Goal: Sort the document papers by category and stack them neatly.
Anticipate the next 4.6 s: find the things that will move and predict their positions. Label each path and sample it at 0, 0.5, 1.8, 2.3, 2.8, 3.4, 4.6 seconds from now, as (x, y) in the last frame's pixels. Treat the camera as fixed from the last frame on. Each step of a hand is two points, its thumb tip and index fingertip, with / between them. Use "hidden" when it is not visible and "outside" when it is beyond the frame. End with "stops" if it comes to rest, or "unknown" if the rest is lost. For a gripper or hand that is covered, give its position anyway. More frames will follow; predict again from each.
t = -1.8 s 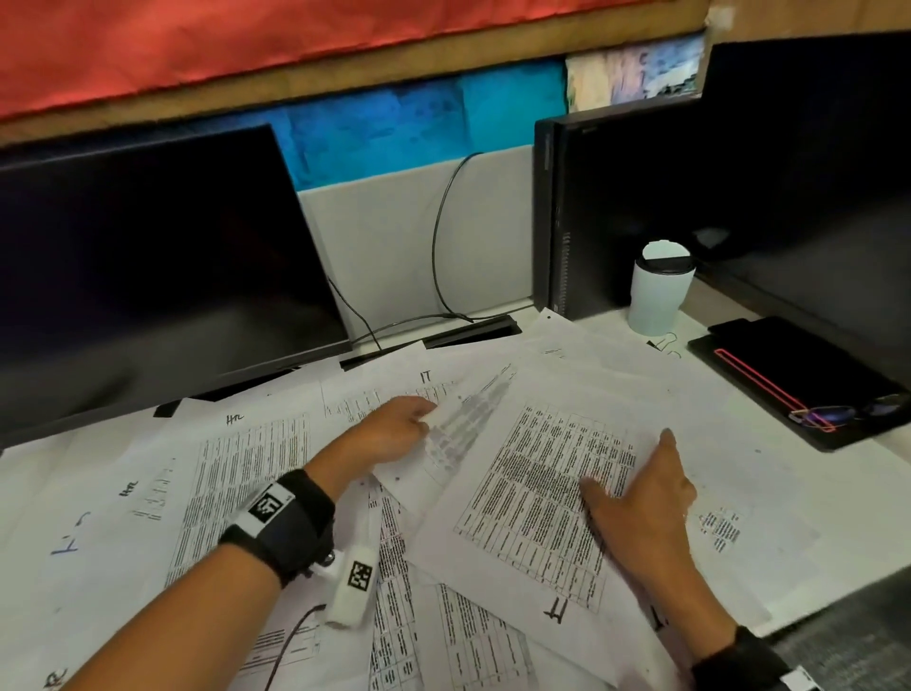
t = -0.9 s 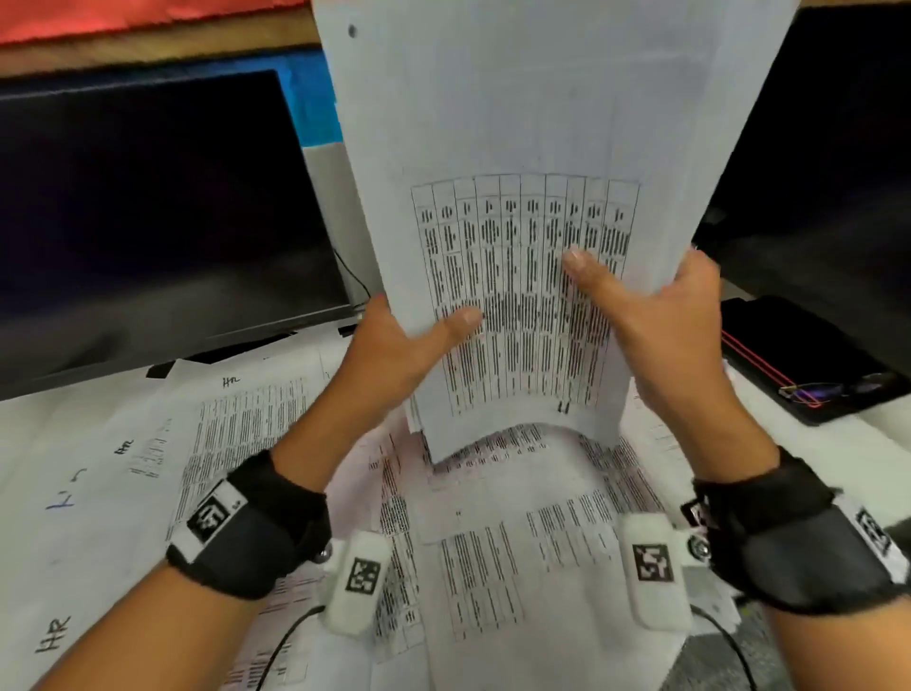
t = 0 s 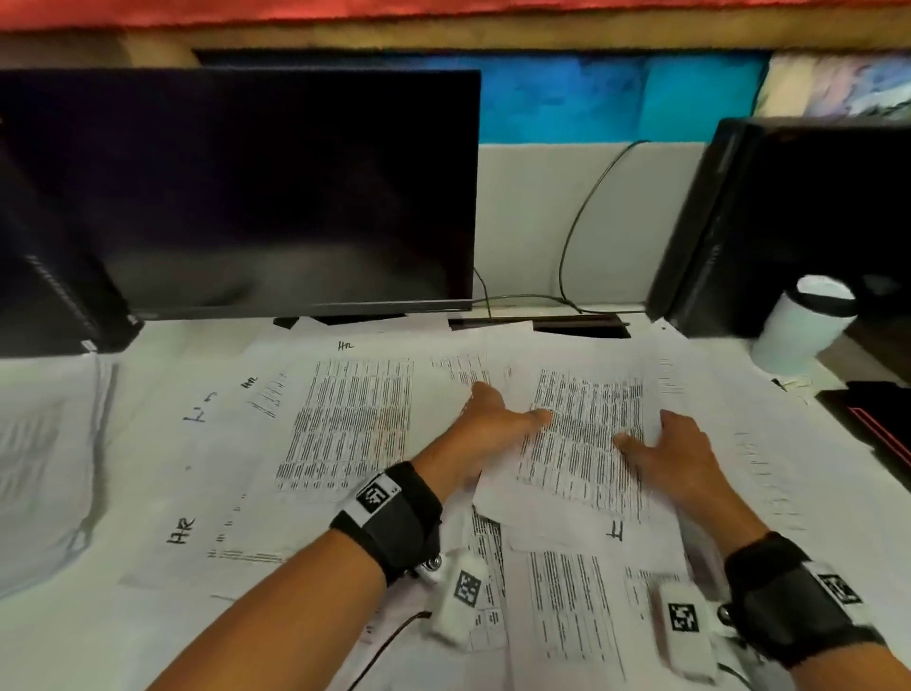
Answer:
printed sheets marked IT: (584, 435) (580, 430) (368, 438) (341, 441) (292, 437) (303, 379) (259, 414)
printed table sheet headed HR: (349, 423) (349, 423) (279, 483) hidden hidden hidden hidden
left hand: (546, 408)/(474, 384) (514, 415)/(491, 391) (235, 536)/(248, 523) (259, 515)/(247, 491) (262, 504)/(235, 499) (250, 470)/(211, 444) (199, 344)/(204, 303)
right hand: (617, 436)/(626, 430) (610, 421)/(615, 400) (390, 417)/(406, 400) (347, 399)/(382, 383) (342, 424)/(350, 411) (369, 401)/(365, 366) (338, 344)/(359, 303)

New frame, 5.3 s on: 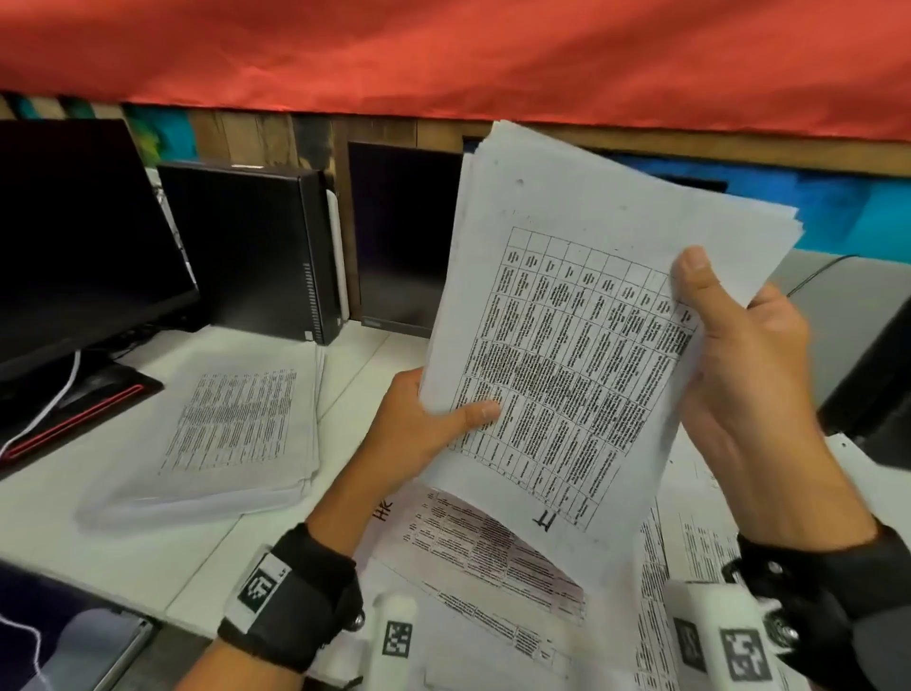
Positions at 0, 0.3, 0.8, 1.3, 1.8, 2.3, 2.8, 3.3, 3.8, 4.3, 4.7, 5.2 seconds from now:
printed sheets marked IT: (569, 363) (564, 385) (538, 432) (538, 431) (550, 407) (447, 368) (275, 385) (246, 412) stops
printed sheets marked HR in black: hidden hidden hidden hidden hidden hidden hidden (483, 533) (483, 533) (483, 533) (483, 533) (500, 540)
printed sheet marked TASKLIST: hidden hidden hidden hidden hidden hidden hidden hidden (856, 672) (853, 663) (840, 610) (765, 584)
left hand: (496, 411)/(485, 384) (487, 425)/(479, 400) (497, 424)/(487, 391) (503, 379)/(502, 341) (504, 413)/(493, 370) (379, 391)/(364, 375) (272, 390)/(257, 356) (342, 498)/(342, 472) (551, 603)/(547, 566) (798, 615)/(683, 529) (823, 599)/(776, 529) (613, 483)/(627, 469)
right hand: (687, 260)/(685, 246) (599, 408)/(604, 385) (576, 430)/(592, 398) (611, 349)/(610, 329) (653, 315)/(646, 299) (488, 458)/(495, 424) (298, 423)/(300, 418) (390, 464)/(390, 462) (777, 599)/(823, 597) (888, 642)/outside outside (827, 612)/(825, 594)

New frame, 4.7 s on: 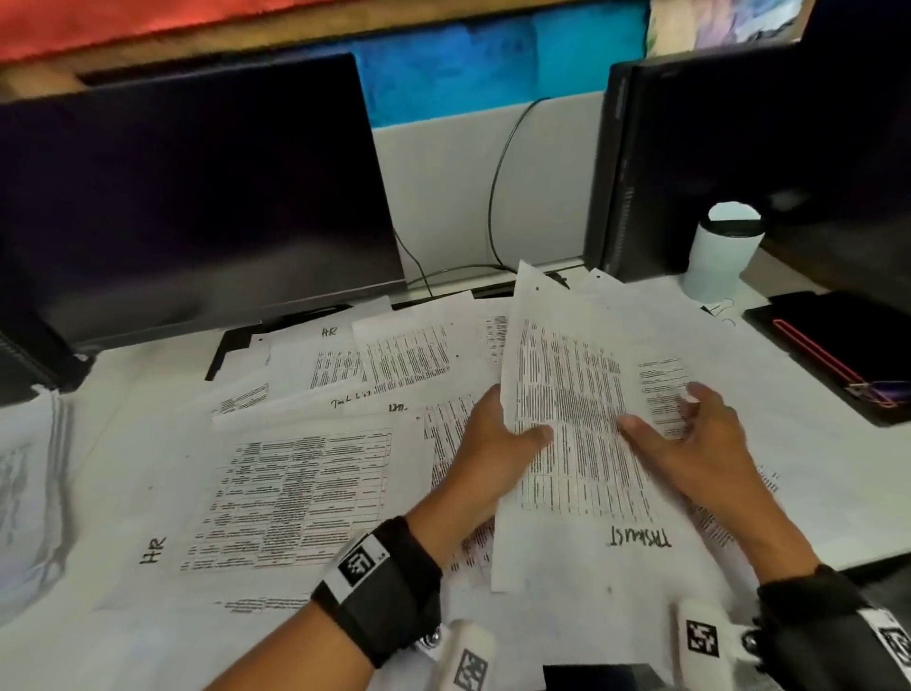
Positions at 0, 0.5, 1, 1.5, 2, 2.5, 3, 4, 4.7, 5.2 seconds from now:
printed sheets marked HR in black: (292, 499) (315, 506) (301, 536) (298, 475) (393, 473) (427, 517) (342, 520) (225, 494) (165, 420) (63, 445)
printed sheet marked TASKLIST: (576, 427) (518, 436) (516, 458) (504, 469) (518, 549) hidden hidden hidden hidden hidden
left hand: (552, 428)/(520, 384) (374, 409)/(391, 388) (307, 537)/(345, 454) (257, 452)/(272, 434) (331, 460)/(312, 445) (362, 517)/(320, 475) (270, 517)/(201, 492) (154, 533)/(162, 492) (120, 410)/(109, 365) (14, 466)/(0, 447)
right hand: (622, 418)/(675, 386) (559, 436)/(562, 421) (559, 455)/(570, 456) (525, 488)/(544, 447) (484, 458)/(516, 412) (455, 499)/(470, 457) (352, 520)/(362, 461) (232, 496)/(260, 449) (207, 338)/(232, 309) (154, 424)/(165, 384)

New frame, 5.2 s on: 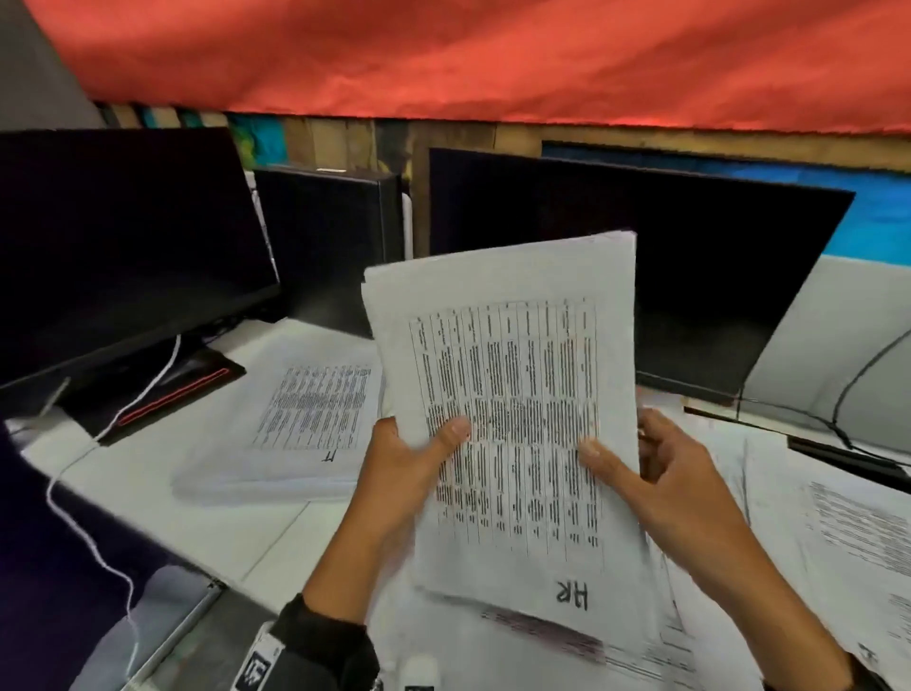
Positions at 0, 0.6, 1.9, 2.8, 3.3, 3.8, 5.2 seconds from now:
printed sheets marked HR in black: (510, 425) (302, 381) (456, 437) stops
left hand: (470, 420)/(450, 397) (335, 398)/(291, 351) (666, 522)/(627, 476) (887, 622)/(865, 626) (767, 601)/(722, 567) (874, 608)/(790, 520) outside
right hand: (588, 450)/(591, 415) (391, 437)/(381, 435) outside outside outside outside outside

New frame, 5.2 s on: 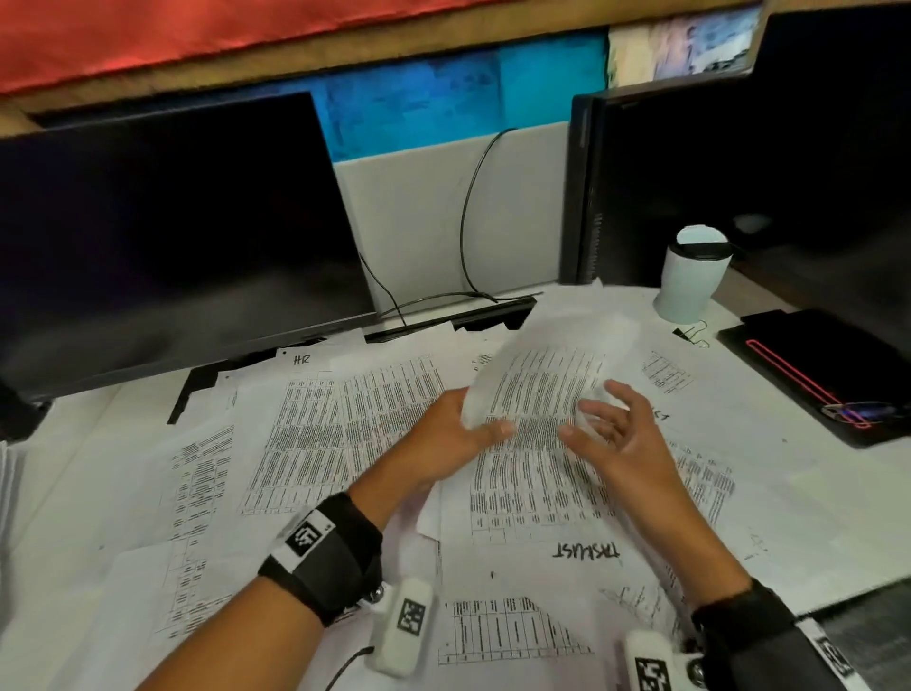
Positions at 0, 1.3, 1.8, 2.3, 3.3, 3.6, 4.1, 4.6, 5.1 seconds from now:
printed sheet marked TASKLIST: (541, 442) (416, 500) (431, 506) hidden hidden hidden hidden hidden hidden
printed sheets headed TASKLIST: hidden (634, 508) (571, 514) (416, 547) (393, 519) (442, 502) (366, 467) (298, 539) (277, 586)
printed sheets marked HR in yellow: hidden hidden hidden (578, 498) (554, 446) (535, 459) (527, 425) (499, 392) (413, 423)
left hand: (515, 420)/(507, 405) (387, 459)/(383, 443) (451, 417)/(445, 418) (350, 512)/(340, 476) (281, 507)/(296, 473) (396, 470)/(390, 434) (290, 423)/(292, 403) (238, 503)/(219, 481) (199, 555)/(180, 540)
right hand: (564, 427)/(608, 377) (705, 416)/(712, 400) (636, 416)/(649, 439) (578, 490)/(613, 434) (569, 498)/(563, 471) (551, 432)/(548, 440) (572, 451)/(576, 460) (556, 421)/(556, 427) (446, 428)/(464, 407)

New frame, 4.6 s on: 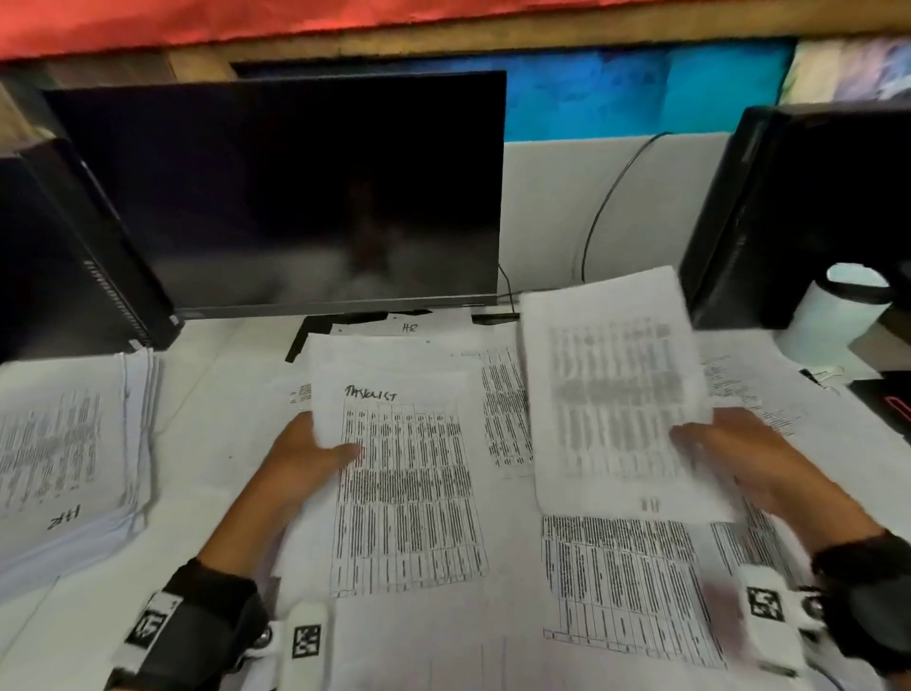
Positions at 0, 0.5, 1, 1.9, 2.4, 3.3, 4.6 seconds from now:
printed sheets headed TASKLIST: (406, 492) (380, 529) (383, 528) hidden hidden hidden hidden
printed sheets marked HR in yellow: (615, 396) (520, 408) (516, 371) (424, 363) (579, 378) (595, 514) hidden
printed sheet headed HR: hidden hidden hidden hidden (379, 402) (442, 382) (645, 382)
left hand: (359, 446)/(345, 422) (318, 484)/(301, 467) (311, 462)/(301, 454) (323, 381)/(315, 335) (344, 538)/(328, 475) (400, 469)/(428, 448) (573, 354)/(550, 310)
right hand: (676, 437)/(672, 443) (557, 419)/(574, 403) (564, 407)/(558, 401) (452, 357)/(467, 323) (600, 364)/(604, 351) (617, 489)/(630, 492) (690, 355)/(717, 331)

